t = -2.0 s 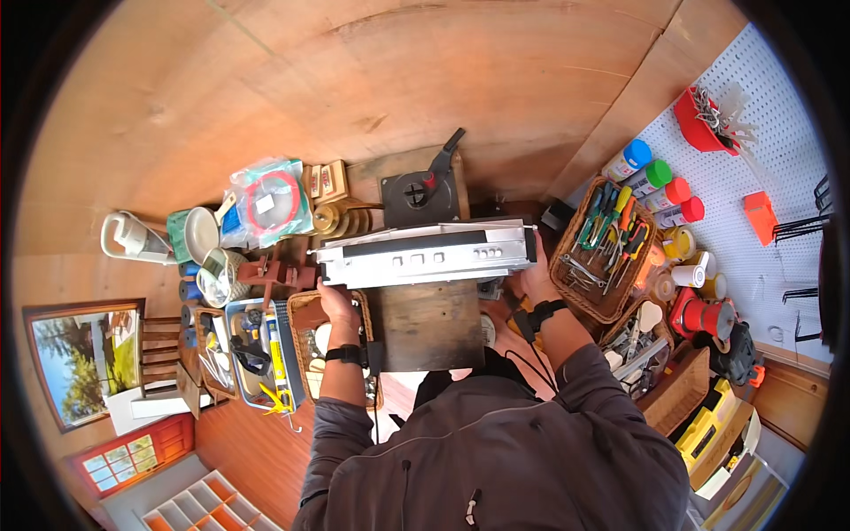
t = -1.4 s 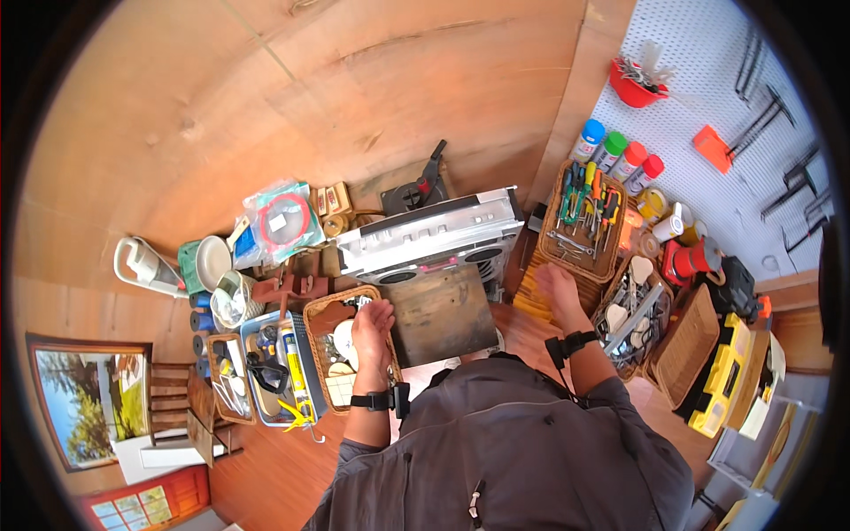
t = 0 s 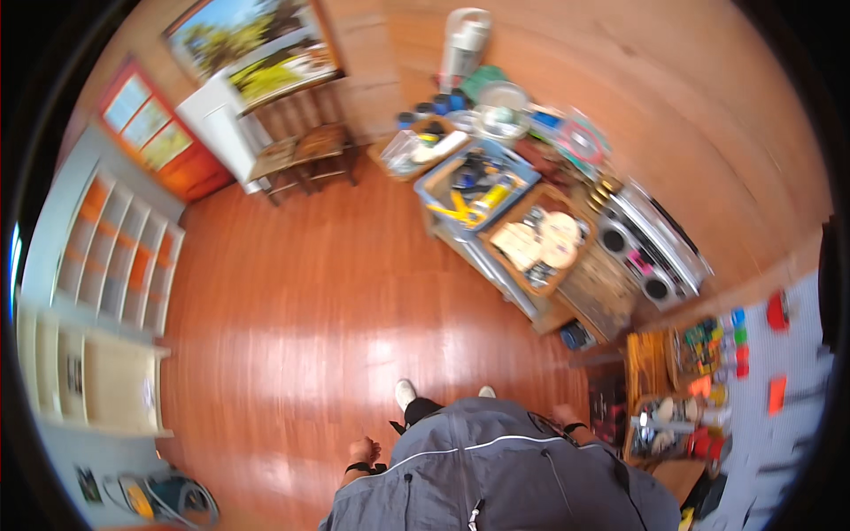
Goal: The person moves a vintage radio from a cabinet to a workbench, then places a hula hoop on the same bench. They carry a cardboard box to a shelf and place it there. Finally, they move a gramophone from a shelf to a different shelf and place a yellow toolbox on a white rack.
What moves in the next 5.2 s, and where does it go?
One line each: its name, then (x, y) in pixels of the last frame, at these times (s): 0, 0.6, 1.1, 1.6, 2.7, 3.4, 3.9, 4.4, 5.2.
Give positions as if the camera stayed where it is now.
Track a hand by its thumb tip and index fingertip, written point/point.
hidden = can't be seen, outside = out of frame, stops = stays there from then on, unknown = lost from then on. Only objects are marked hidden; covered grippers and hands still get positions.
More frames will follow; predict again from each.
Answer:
left hand: (368, 439)/(375, 441) (316, 476)/(323, 474) (345, 490)/(349, 488) (239, 448)/(243, 446) (175, 393)/(179, 393) (176, 426)/(179, 423) (163, 424)/(165, 422) (153, 437)/(155, 436) (126, 429)/(129, 429)
right hand: (548, 404)/(547, 412) (389, 342)/(393, 348) (334, 340)/(338, 345) (268, 320)/(272, 323) (203, 302)/(206, 304) (175, 330)/(175, 331) (153, 345)/(153, 344) (148, 354)/(148, 355) (108, 366)/(110, 368)

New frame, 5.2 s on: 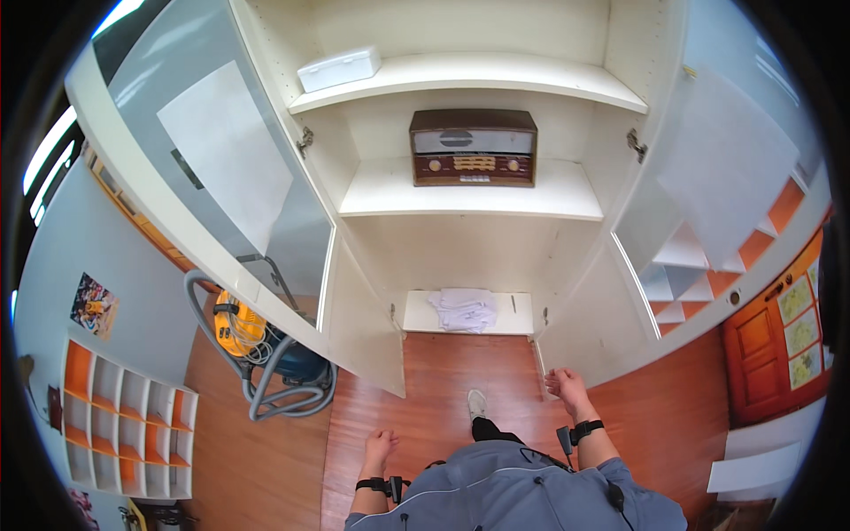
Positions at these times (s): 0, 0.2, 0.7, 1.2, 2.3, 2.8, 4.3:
brown wooden vintage radio: (473, 149) (473, 149) (472, 151) (473, 153) (457, 303) (391, 394) (316, 464)
cream glass cabinet door with footballer poster: (266, 246) (266, 246) (266, 246) (266, 246) (266, 246) (266, 246) (379, 186)
left hand: (389, 431)/(392, 432) (388, 402)/(391, 404) (396, 351)/(399, 353) (409, 310)/(412, 311) (409, 319)/(437, 313) (349, 420)/(364, 403) (338, 495)/(337, 476)
right hand: (557, 370)/(551, 374) (532, 287)/(526, 290) (493, 124)/(480, 136) (483, 125)/(474, 132) (483, 305)/(465, 315) (463, 459)/(427, 450) (436, 235)/(447, 234)

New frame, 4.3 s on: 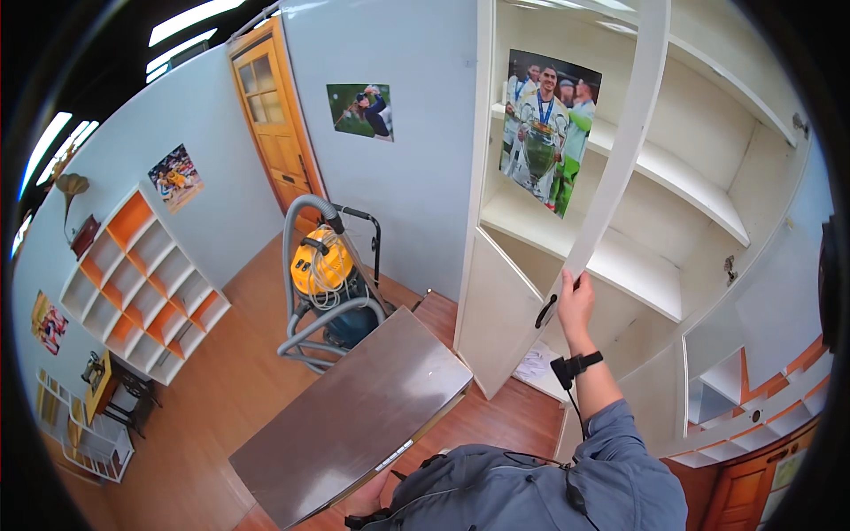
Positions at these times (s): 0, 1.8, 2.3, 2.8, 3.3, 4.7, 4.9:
brown wooden vintage radio: (353, 417) (466, 351) (428, 363) (388, 400) (374, 420) (263, 482) (249, 528)
cream glass cabinet door with footballer poster: (538, 212) (559, 211) (559, 211) (559, 211) (559, 211) hidden hidden
cream glass cabinet door with fisherman poster: (730, 365) (725, 382) (682, 327) (662, 277) (651, 275) hidden hidden
left hand: (370, 452)/(375, 435) (456, 377)/(470, 371) (424, 394)/(444, 382) (408, 434)/(406, 417) (391, 452)/(396, 435) outside outside
right hand: (564, 273)/(570, 277) (684, 457)/(675, 440) (612, 387)/(613, 389) (589, 302)/(589, 305) (590, 287)/(592, 290) (296, 424)/(293, 438) (249, 457)/(250, 473)

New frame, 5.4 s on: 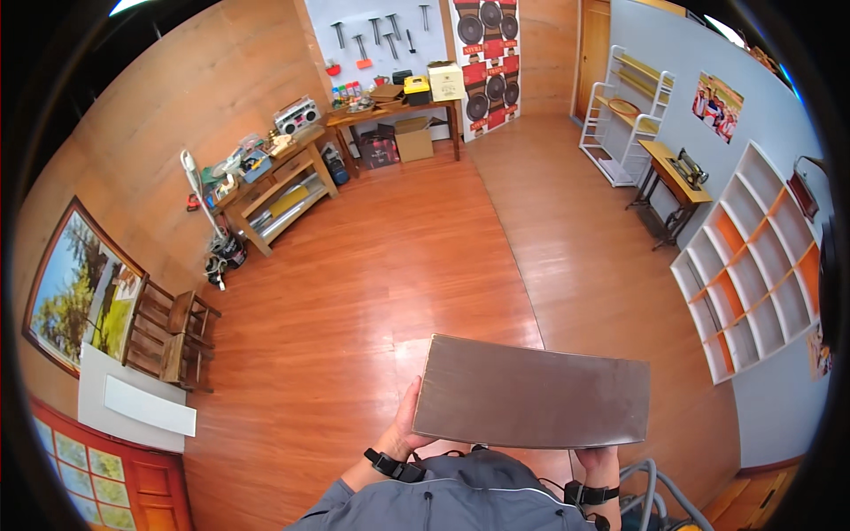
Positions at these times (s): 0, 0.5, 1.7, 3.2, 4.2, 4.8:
brown wooden vintage radio: (534, 394) (462, 331) (378, 166) (336, 117) (308, 109) (312, 113)
left hand: (414, 379)/(448, 382) (361, 379)/(386, 370) unknown
right hand: (610, 409)/(589, 401) (539, 309)/(524, 313) (432, 159)/(423, 161) (373, 108)/(367, 110) (333, 103)/(329, 106) (337, 104)/(333, 106)

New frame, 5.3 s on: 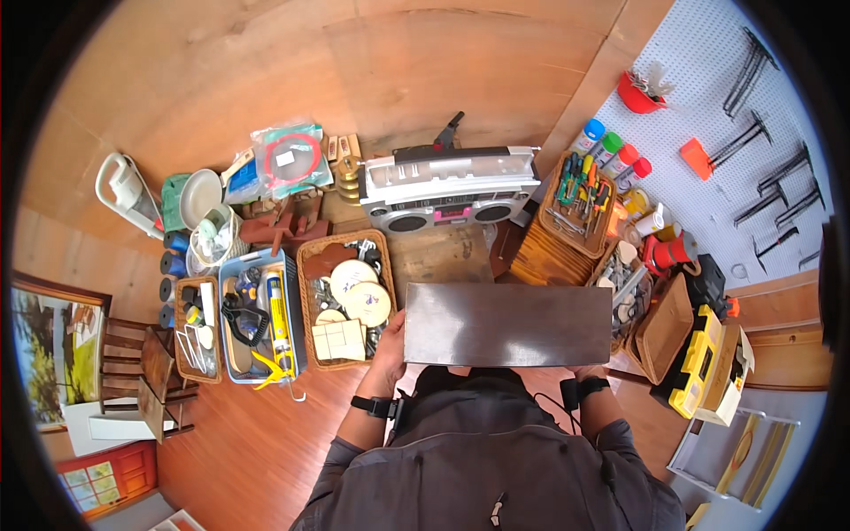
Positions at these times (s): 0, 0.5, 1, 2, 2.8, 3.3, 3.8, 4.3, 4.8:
brown wooden vintage radio: (507, 325) (478, 256) (462, 256) (462, 250) (462, 250) (462, 250) (462, 250) (462, 250) hidden
left hand: (414, 318)/(420, 309) (402, 274)/(406, 266) (384, 280)/(390, 277) (368, 291)/(377, 293) (440, 367)/(439, 361) (514, 348)/(511, 345) (544, 334)/(539, 328) (506, 330)/(498, 330) (548, 358)/(542, 357)
right hand: (584, 317)/(568, 311) (536, 251)/(524, 251) (519, 241)/(505, 245) (551, 282)/(542, 291) (564, 378)/(558, 383) (549, 447)/(541, 448) (530, 463)/(522, 464) (522, 475)/(514, 473) (549, 476)/(540, 473)

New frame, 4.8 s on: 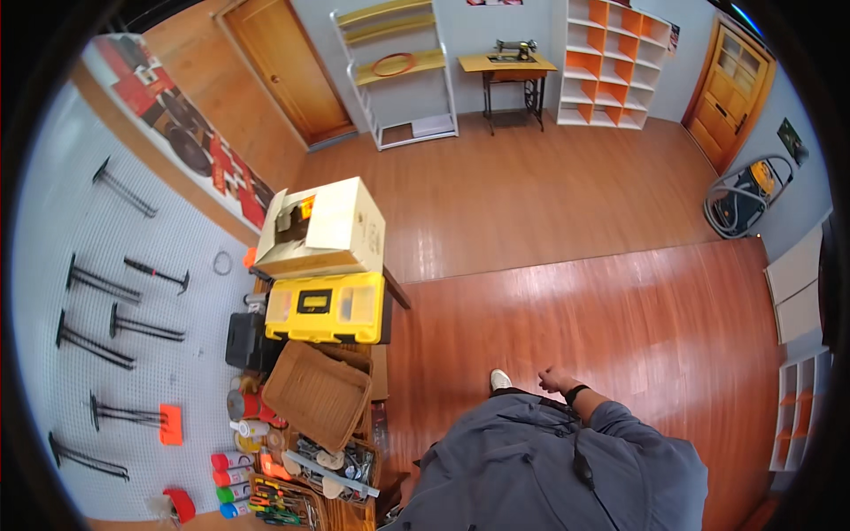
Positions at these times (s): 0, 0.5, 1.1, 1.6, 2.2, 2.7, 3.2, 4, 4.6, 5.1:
left hand: (422, 473)/(425, 476) (438, 416)/(438, 419) (459, 318)/(459, 321) (469, 248)/(471, 253) (452, 255)/(454, 258) (446, 232)/(450, 235) (408, 180)/(410, 184) (410, 146)/(413, 147) (398, 129)/(400, 131) (390, 125)/(392, 126)
right hand: (539, 373)/(540, 382) (591, 355)/(588, 363) (594, 346)/(598, 356) (602, 257)/(599, 263) (572, 204)/(573, 210) (534, 174)/(534, 179) (504, 155)/(504, 160) (480, 116)/(481, 119) (480, 98)/(478, 99) (423, 77)/(424, 80)

